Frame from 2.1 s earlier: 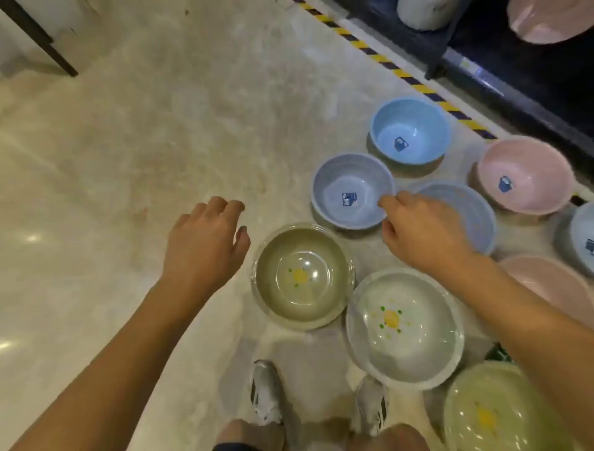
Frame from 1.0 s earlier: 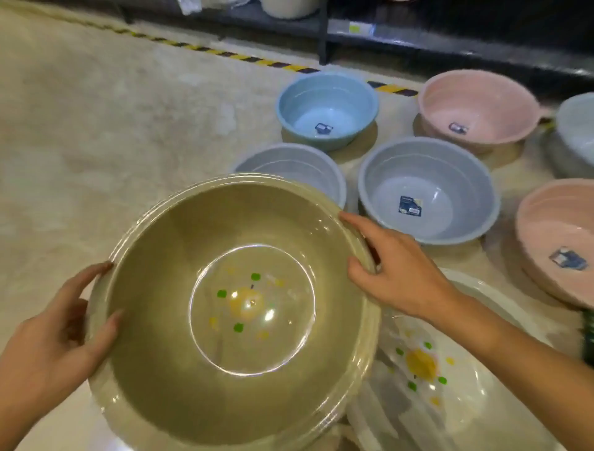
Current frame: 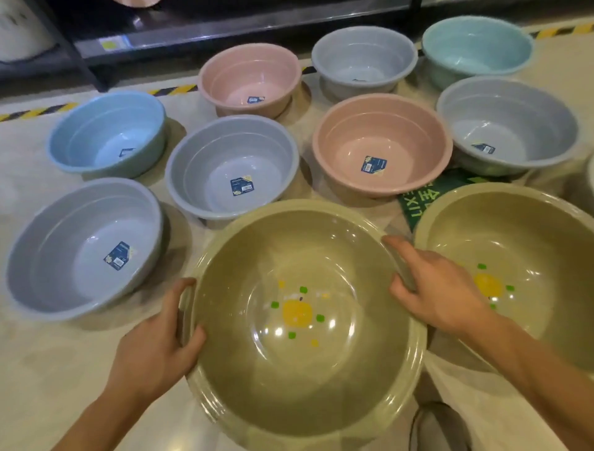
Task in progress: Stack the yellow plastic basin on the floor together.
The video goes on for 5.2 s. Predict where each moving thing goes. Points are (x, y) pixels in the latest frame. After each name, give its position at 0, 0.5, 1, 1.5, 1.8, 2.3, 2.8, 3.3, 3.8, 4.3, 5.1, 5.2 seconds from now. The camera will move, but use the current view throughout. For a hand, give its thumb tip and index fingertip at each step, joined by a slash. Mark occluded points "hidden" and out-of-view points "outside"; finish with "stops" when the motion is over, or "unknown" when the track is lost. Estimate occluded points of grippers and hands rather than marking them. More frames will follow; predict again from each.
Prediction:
olive-yellow basin with fruit print: (304, 324) (306, 331) (325, 280) (325, 280) (325, 280) (325, 280) hidden hidden hidden hidden hidden hidden
olive-yellow basin with fruit print: (510, 274) (510, 274) (510, 274) (524, 285) (529, 284) (569, 251) (369, 276) (313, 311) (310, 332) (308, 334) (268, 382) (268, 382)
left hand: (205, 329)/(195, 282) (220, 333)/(208, 293) (379, 250)/(361, 233) (439, 257)/(435, 222) (441, 254)/(437, 211) (433, 220)/(443, 173) (221, 288)/(213, 226) (198, 353)/(182, 297) (211, 356)/(199, 306) (214, 358)/(200, 306) (205, 187)/(212, 160) (258, 168)/(258, 146)
right hand: (390, 277)/(383, 238) (388, 286)/(383, 249) (559, 284)/(578, 273) outside outside outside (481, 254)/(489, 200) (416, 288)/(414, 236) (400, 310)/(403, 267) (398, 312)/(403, 269) (462, 181)/(463, 133) (540, 152)/(533, 111)

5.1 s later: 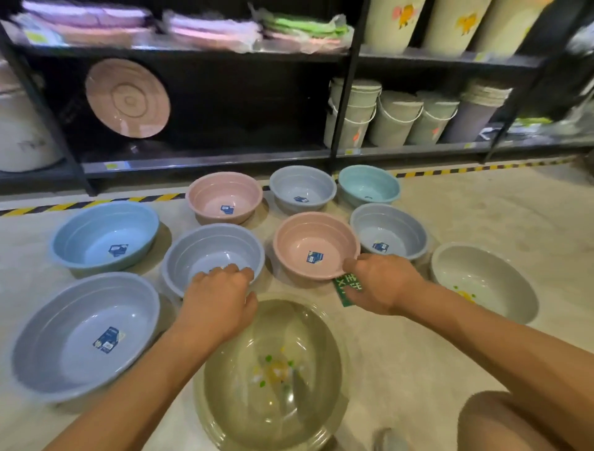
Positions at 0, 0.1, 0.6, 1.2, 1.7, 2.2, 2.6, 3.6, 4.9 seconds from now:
pale beige basin with fruit print: (484, 282) (484, 282) (484, 282) (484, 294) (465, 287) (398, 284) (308, 321) (267, 374) (261, 378)
left hand: (254, 288)/(249, 275) (279, 283)/(270, 271) (431, 258)/(421, 250) (462, 272)/(453, 254) (436, 272)/(434, 252) (374, 283)/(363, 257) (273, 368)/(255, 340) (243, 424)/(212, 401) (239, 425)/(214, 404)
right hand: (342, 282)/(343, 263) (360, 275)/(362, 258) (474, 260)/(470, 250) (523, 281)/(522, 269) (525, 270)/(521, 251) (453, 247)/(447, 227) (363, 268)/(349, 247) (318, 312)/(305, 293) (317, 315)/(304, 295)

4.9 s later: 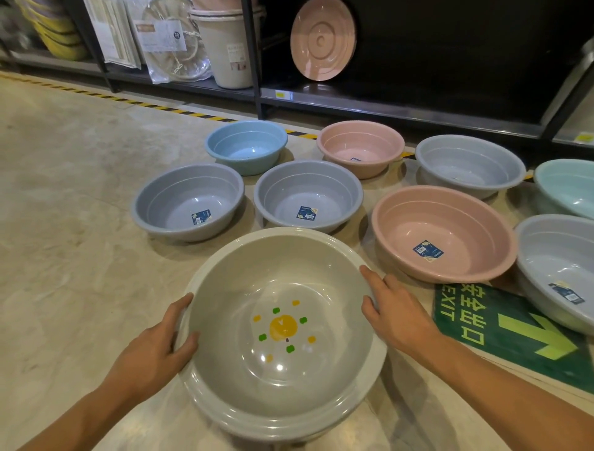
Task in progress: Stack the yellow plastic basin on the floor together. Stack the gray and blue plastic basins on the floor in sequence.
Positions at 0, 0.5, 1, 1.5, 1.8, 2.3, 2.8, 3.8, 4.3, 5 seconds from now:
pale beige basin with fruit print: (283, 332) (277, 335) (266, 317) (266, 317) (266, 317) hidden hidden hidden hidden hidden
gray basin with blue label: (562, 270) (562, 270) (562, 270) (562, 270) (562, 270) (562, 270) (562, 270) outside (529, 216) (424, 249)
left hand: (198, 330)/(192, 292) (201, 286)/(196, 271) (374, 176)/(354, 172) (499, 121)/(472, 120) (483, 129)/(466, 129) (509, 153)/(501, 150) (572, 206)/(561, 197) (579, 207)/(580, 191) (483, 162)/(486, 143) (389, 201)/(387, 185)
right hand: (364, 295)/(363, 262) (369, 271)/(371, 257) (508, 160)/(492, 172) outside (584, 122)/(566, 127) (567, 167)/(557, 164) outside outside outside (508, 209)/(503, 190)

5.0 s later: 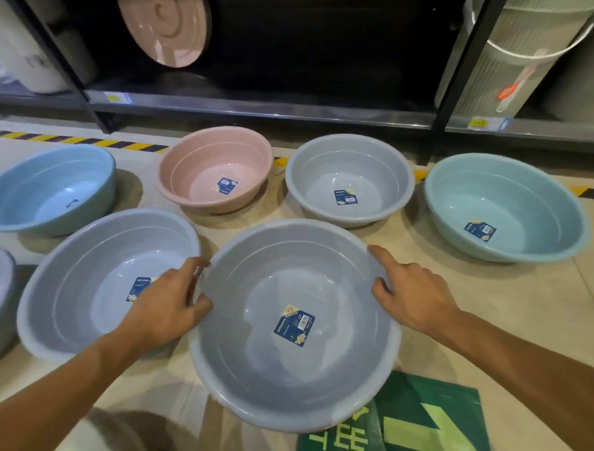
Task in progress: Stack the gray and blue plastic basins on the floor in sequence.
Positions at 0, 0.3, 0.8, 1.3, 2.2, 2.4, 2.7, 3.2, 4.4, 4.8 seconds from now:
gray basin with blue label: (295, 324) (296, 333) (298, 333) (305, 292) (305, 292) (305, 292) (305, 292) (305, 292) (305, 292) hidden
teal basin with blue label: (506, 207) (506, 207) (506, 207) (506, 207) (506, 207) (506, 207) (506, 207) (515, 197) (296, 265) (292, 305)
left hand: (209, 295)/(209, 263) (214, 306)/(212, 274) (229, 277)/(217, 268) (155, 159)/(152, 161) (387, 141)/(369, 146) (432, 162)/(419, 160) (450, 194)/(442, 183) (447, 190)/(436, 164) (197, 313)/(175, 279) (213, 360)/(189, 322)
right hand: (377, 275)/(372, 242) (372, 283)/(368, 251) (367, 273)/(369, 256) (277, 143)/(278, 136) (434, 138)/(429, 133) (495, 151)/(489, 144) (555, 180)/(554, 172) (574, 192)/(573, 169) (358, 213)/(337, 186) (354, 253)/(335, 224)

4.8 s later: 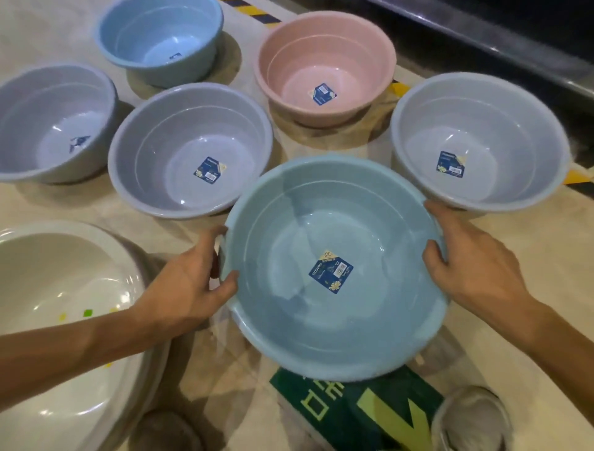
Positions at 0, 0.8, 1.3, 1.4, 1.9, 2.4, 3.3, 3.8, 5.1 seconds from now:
teal basin with blue label: (335, 267) (347, 273) (401, 196) (401, 196) (401, 196) (401, 196) (401, 196) (401, 196) hidden
blue-gray basin with blue label: (480, 141) (480, 141) (480, 141) (480, 141) (482, 144) (470, 154) (436, 138) (363, 220) (343, 273)
left hand: (242, 272)/(233, 227) (261, 270)/(245, 239) (373, 152)/(358, 132) (410, 104)/(401, 78) (443, 95)/(432, 75) (418, 120)/(415, 92) (338, 110)/(343, 66) (249, 216)/(245, 167) (252, 265)/(246, 226)
right hand: (429, 240)/(426, 198) (422, 253)/(427, 216) (476, 153)/(478, 134) (501, 124)/(504, 109) (572, 119)/(581, 110) (561, 144)/(582, 116) (555, 125)/(564, 89) (478, 197)/(475, 157) (429, 250)/(429, 224)

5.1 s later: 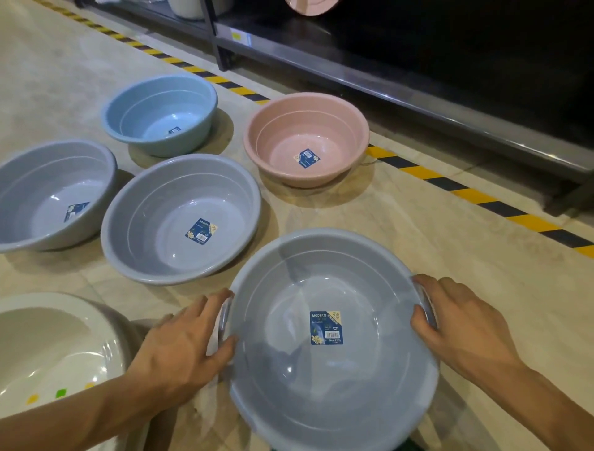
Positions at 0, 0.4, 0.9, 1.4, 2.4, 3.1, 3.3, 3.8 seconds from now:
blue-gray basin with blue label: (329, 342) (320, 311) (320, 311) (320, 311) (320, 311) (320, 311) (320, 311) hidden
blue-gray basin with blue label: (181, 219) (181, 219) (181, 219) (181, 219) (200, 213) (315, 278) (329, 308) (328, 330)
left hand: (239, 335)/(234, 291) (249, 258)/(238, 246) (170, 211)/(158, 192) (114, 194)/(104, 187) (89, 206)/(86, 185) (199, 259)/(200, 219) (212, 294)/(214, 248) (232, 329)/(227, 282)
right hand: (416, 308)/(414, 282) (396, 236)/(397, 224) (317, 173)/(321, 167) (241, 152)/(249, 149) (240, 166)/(232, 141) (411, 235)/(402, 190) (428, 268)/(419, 221) (417, 296)/(410, 254)

